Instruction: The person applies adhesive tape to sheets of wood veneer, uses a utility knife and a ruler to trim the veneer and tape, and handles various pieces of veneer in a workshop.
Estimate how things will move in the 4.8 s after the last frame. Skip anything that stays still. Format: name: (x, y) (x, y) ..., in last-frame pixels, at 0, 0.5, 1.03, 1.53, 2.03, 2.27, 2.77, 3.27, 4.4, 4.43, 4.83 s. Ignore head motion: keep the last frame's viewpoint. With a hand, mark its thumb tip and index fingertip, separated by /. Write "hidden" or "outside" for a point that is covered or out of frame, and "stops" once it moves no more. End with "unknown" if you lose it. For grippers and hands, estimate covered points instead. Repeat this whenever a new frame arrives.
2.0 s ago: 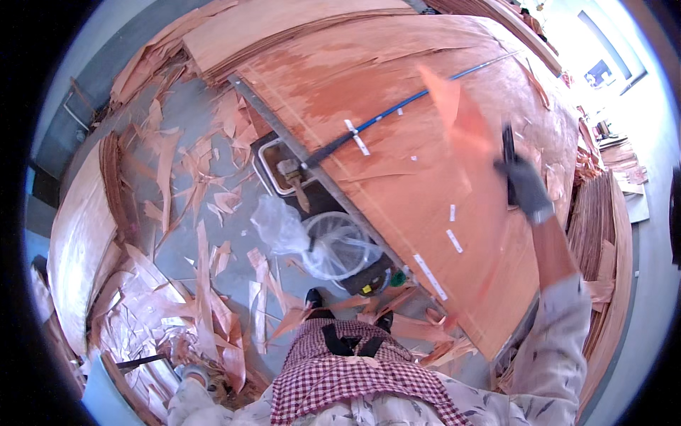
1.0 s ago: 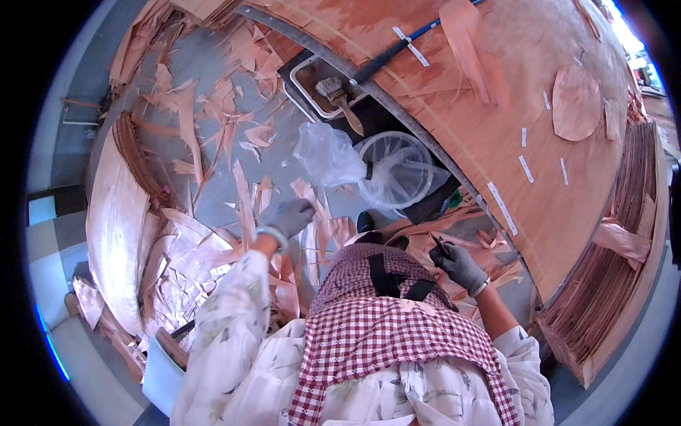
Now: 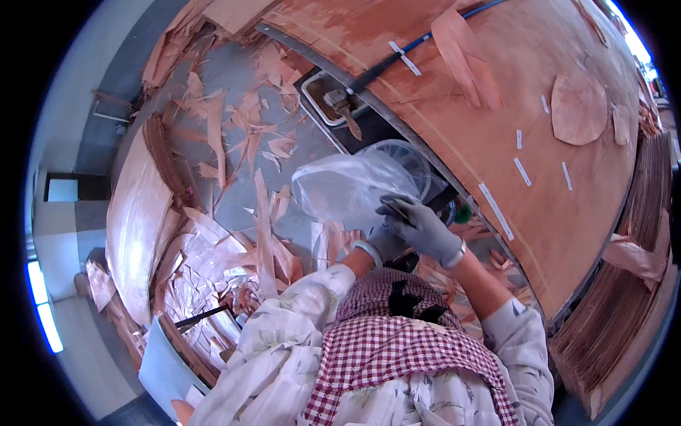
black utility knife: (394, 208) (373, 177) (424, 131) hidden hidden hidden hidden hidden (471, 353) (478, 356) (549, 380)
long white tape strip: hidden (317, 179) (334, 149) (590, 170) (447, 200) (385, 175) (314, 187) (309, 92) (461, 334) (468, 339) (553, 322)
clear plastic bag: (346, 189) (336, 194) (361, 180) (332, 184) (401, 188) stops
wooden-handled brush: (344, 109) (344, 109) (344, 109) (344, 109) (344, 109) (344, 109) (334, 97) (347, 98) (431, 186) (431, 186) hidden
left hand: (409, 240)/(416, 230) (398, 247)/(401, 235) (407, 191)/(395, 149) (441, 197)/(434, 189) (337, 177)/(332, 176) (326, 162)/(328, 162) (329, 94)/(330, 93) (252, 97)/(254, 94) (444, 355)/(450, 348) (453, 350)/(458, 345) (549, 235)/(547, 234)
right hand: (389, 222)/(382, 211) (364, 190)/(362, 183) (418, 152)/(408, 143) unknown

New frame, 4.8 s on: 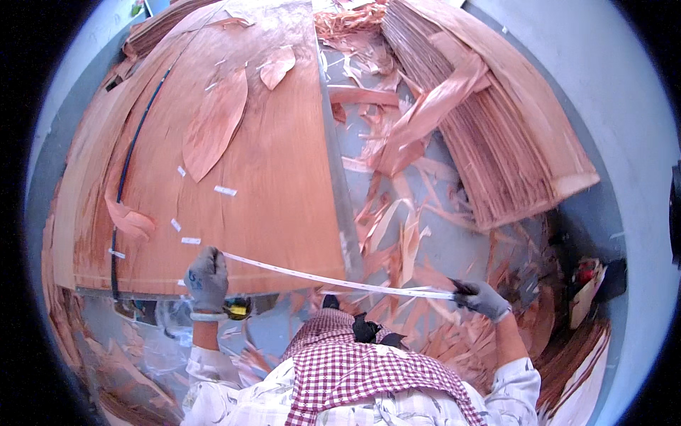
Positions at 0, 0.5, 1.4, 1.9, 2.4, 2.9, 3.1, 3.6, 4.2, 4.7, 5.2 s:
black utility knife: (462, 286) (523, 201) (413, 98) (338, 54) (285, 73) (287, 86) (288, 87) (304, 80) (298, 81) (300, 57) (310, 64)
long white tape strip: (338, 282) (443, 203) (377, 91) (324, 65) (285, 79) (288, 93) (290, 91) (297, 90) (300, 83) (299, 63) (310, 68)
left hand: (221, 258)/(219, 259) (352, 197)/(350, 193) (374, 89)/(374, 90) (315, 74)/(315, 77) (297, 94)/(280, 90) (294, 106)/(277, 100) (293, 102)/(277, 94) (294, 107)/(279, 100) (304, 92)/(292, 84) (304, 80)/(293, 73) (307, 73)/(297, 68)
right hand: (457, 301)/(452, 284) (519, 210)/(515, 201) (387, 94)/(371, 90) (339, 57)/(334, 56) (292, 74)/(285, 80) (295, 85)/(288, 92) (296, 86)/(288, 92) (306, 81)/(302, 82) (303, 80)/(296, 81) (304, 61)/(301, 64) (311, 65)/(307, 71)

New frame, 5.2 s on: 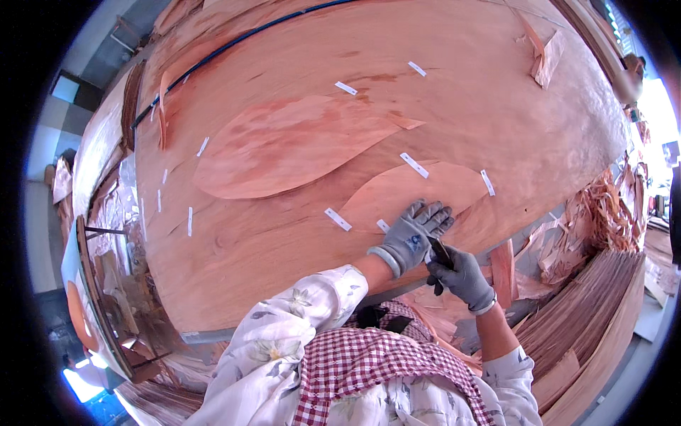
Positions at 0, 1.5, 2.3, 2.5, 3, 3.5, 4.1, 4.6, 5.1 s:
black utility knife: (441, 252) (416, 127) (346, 90) (353, 93) (330, 166) (325, 174) (281, 227) (232, 199) (230, 197)
long white tape strip: (430, 256) (431, 196) (388, 172) (390, 167) (363, 225) (370, 234) (323, 258) (294, 242) (294, 240)
left hand: (436, 241)/(448, 218) (378, 140)/(401, 132) (328, 118)/(330, 99) (337, 118)/(339, 100) (293, 191)/(285, 161) (319, 213)/(315, 184) (243, 228)/(223, 200) (219, 217)/(208, 202) (218, 216)/(211, 203)
right hand: (434, 258)/(430, 247) (409, 141)/(415, 143) (339, 103)/(344, 104) (348, 110)/(352, 112) (324, 182)/(325, 180) (327, 187)/(332, 178) (280, 231)/(282, 227) (239, 199)/(241, 197) (237, 197)/(237, 193)

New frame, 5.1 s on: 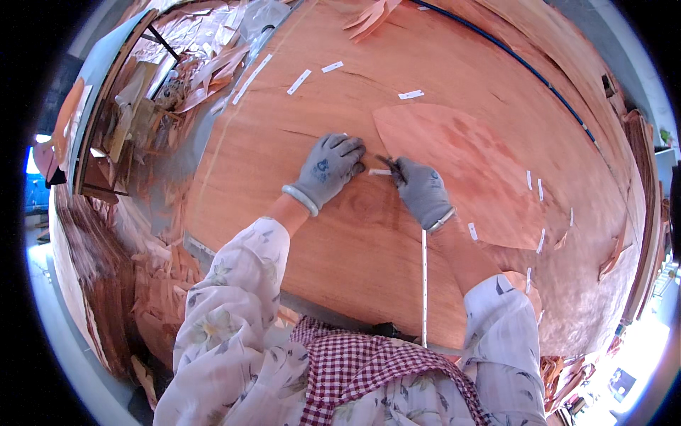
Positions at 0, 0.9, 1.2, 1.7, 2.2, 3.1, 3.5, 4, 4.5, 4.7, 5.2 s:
black utility knife: (390, 166) (420, 108) (400, 109) (418, 132) (394, 241) (410, 143) (400, 151) (476, 106) (466, 122) (461, 115) (406, 100)
long white tape strip: (425, 266) (429, 216) (420, 214) (425, 233) (424, 288) (429, 246) (426, 247) (460, 213) (454, 215) (450, 205) (413, 218)
left hand: (359, 170)/(364, 151) (365, 169)/(368, 155) (377, 144)/(378, 121) (374, 144)/(378, 122) (353, 197)/(352, 162) (365, 173)/(366, 155) (391, 195)/(391, 163) (395, 180)/(399, 154) (442, 134)/(450, 118) (432, 129)/(440, 117) (382, 125)/(393, 106)
right hand: (400, 175)/(399, 170) (408, 122)/(402, 122) (387, 124)/(391, 126) (409, 154)/(404, 156) (405, 237)/(401, 233) (402, 163)/(397, 159) (402, 165)/(413, 161) (464, 117)/(459, 118) (453, 135)/(458, 142) (443, 127)/(442, 132) (396, 112)/(401, 121)

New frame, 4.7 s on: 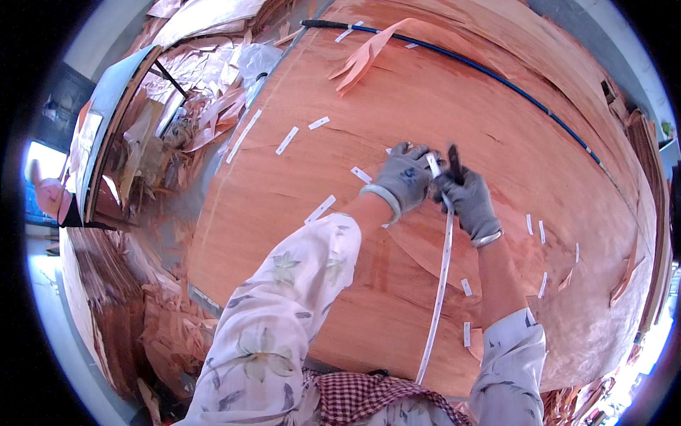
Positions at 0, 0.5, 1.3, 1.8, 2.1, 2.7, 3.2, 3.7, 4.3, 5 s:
black utility knife: (455, 164) (398, 151) (575, 287) (562, 395) outside (545, 393) (552, 389) (521, 335) (486, 327) (554, 383)
long white tape strip: (445, 261) (408, 272) (486, 341) (494, 378) (496, 425) (541, 386) (522, 396) (510, 376) (477, 377) (522, 402)
left hand: (426, 180)/(435, 166) (375, 180)/(385, 159) (408, 219)/(417, 195) (377, 333)/(390, 316) (410, 394)/(428, 375) (433, 394)/(450, 373) (442, 389)/(454, 376) (471, 343)/(482, 319) (471, 327)/(487, 308) (427, 376)/(451, 365)
right hand: (436, 179)/(436, 184) (389, 165)/(395, 173) (562, 296)/(556, 290) (553, 396)/(552, 392) outside (538, 396)/(542, 386) (544, 391)/(545, 387) (517, 348)/(513, 335) (479, 338)/(476, 335) (549, 384)/(548, 379)

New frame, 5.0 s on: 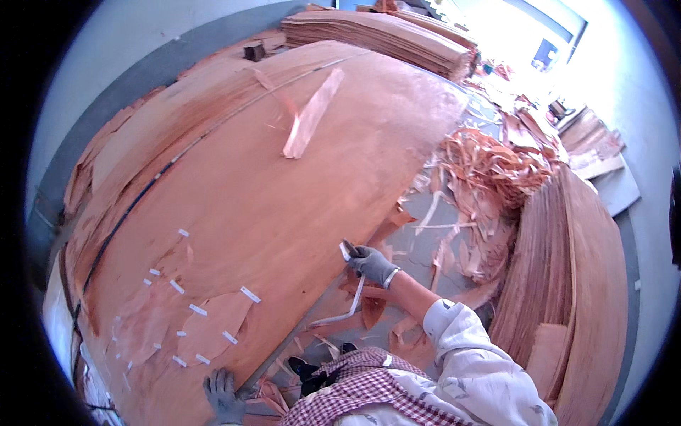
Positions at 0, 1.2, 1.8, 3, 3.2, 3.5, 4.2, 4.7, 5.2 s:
black utility knife: (351, 250) (374, 215) (398, 246) (383, 266) (390, 238) (380, 238) (340, 260) (338, 256) (349, 256)
long white tape strip: (355, 301) (365, 259) (375, 274) (375, 272) (367, 274) (371, 250) (345, 274) (347, 266) (356, 269)
large veneer sheet: (245, 202) (200, 238) (237, 230) (246, 200) (249, 220) (254, 241) stops
left hand: (242, 395)/(227, 376) (217, 398)/(209, 385) (231, 399)/(225, 386) (250, 398)/(219, 382) (229, 398)/(216, 385) (253, 403)/(235, 390) (358, 304)/(349, 290) (363, 287)/(344, 271) (356, 281)/(346, 268)
right hand: (342, 262)/(343, 259) (369, 231)/(366, 234) (391, 258)/(387, 257) (385, 273)/(378, 268) (392, 253)/(385, 243) (383, 246)/(380, 245) (349, 265)/(346, 261) (347, 260)/(346, 251) (355, 265)/(359, 257)

